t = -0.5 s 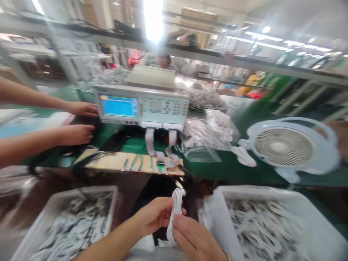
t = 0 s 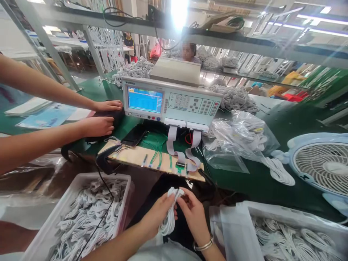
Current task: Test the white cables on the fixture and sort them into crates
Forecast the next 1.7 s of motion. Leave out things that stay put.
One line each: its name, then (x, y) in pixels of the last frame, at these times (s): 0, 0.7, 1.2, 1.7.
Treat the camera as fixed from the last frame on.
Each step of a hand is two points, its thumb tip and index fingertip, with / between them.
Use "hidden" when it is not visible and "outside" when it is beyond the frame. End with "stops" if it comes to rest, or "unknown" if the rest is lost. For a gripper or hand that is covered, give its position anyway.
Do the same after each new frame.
coiled white cable: (170, 212) (193, 205) (191, 205) (184, 201)
left hand: (174, 195)/(178, 197) (186, 186)/(185, 180) (181, 182)/(178, 184) (182, 180)/(179, 184)
right hand: (180, 197)/(179, 190) (189, 185)/(185, 180) (188, 183)/(184, 180) (187, 191)/(188, 184)

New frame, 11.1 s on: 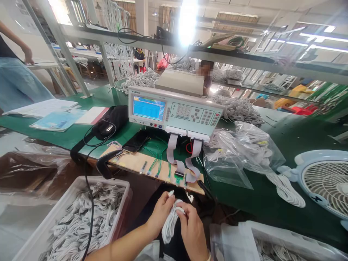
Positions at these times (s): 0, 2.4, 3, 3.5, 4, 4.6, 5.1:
coiled white cable: (171, 220) (171, 241) hidden hidden hidden hidden hidden
coiled white cable: hidden hidden hidden outside (175, 222) (185, 221) (185, 215)
right hand: (181, 210)/(181, 207) (176, 211)/(175, 217) outside outside/(233, 245) (177, 211)/(175, 213) (186, 200)/(183, 199) (187, 195)/(183, 193)

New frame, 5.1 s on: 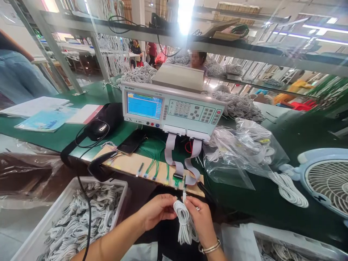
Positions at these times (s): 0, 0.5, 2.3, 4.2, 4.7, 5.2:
coiled white cable: (184, 221) (182, 219) (181, 210) hidden hidden hidden
coiled white cable: hidden hidden hidden (157, 220) (166, 222) (174, 223)
left hand: (176, 198)/(177, 202) (179, 198)/(175, 202) (177, 192)/(181, 194) (162, 204)/(166, 211) unknown
right hand: (186, 199)/(182, 196) (186, 198)/(182, 196) (182, 196)/(181, 193) (167, 216)/(164, 211) unknown

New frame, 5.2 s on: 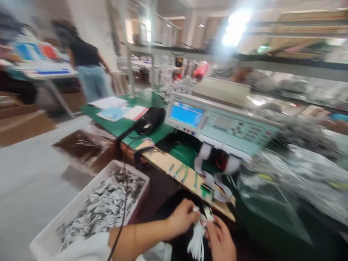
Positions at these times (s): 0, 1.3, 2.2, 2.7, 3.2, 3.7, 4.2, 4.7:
coiled white cable: (197, 238) (204, 235) (205, 235) hidden hidden hidden hidden hidden
coiled white cable: hidden hidden hidden hidden outside outside (208, 241) (211, 242)
left hand: (202, 217)/(199, 217) (206, 208)/(204, 212) (205, 204)/(209, 214) unknown
right hand: (209, 221)/(210, 218) (219, 225)/(216, 219) (214, 211)/(208, 214) outside outside (220, 246)/(219, 235) (212, 218)/(209, 216) (214, 218)/(210, 216)

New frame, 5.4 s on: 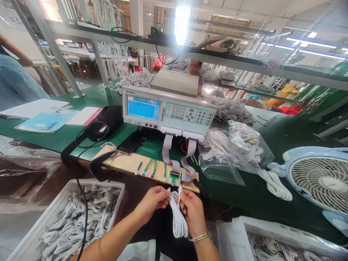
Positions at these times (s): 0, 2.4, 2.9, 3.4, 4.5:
coiled white cable: hidden hidden hidden outside (175, 220)
right hand: (181, 192)/(178, 193) (213, 225)/(210, 219) outside outside (178, 218)/(175, 212)

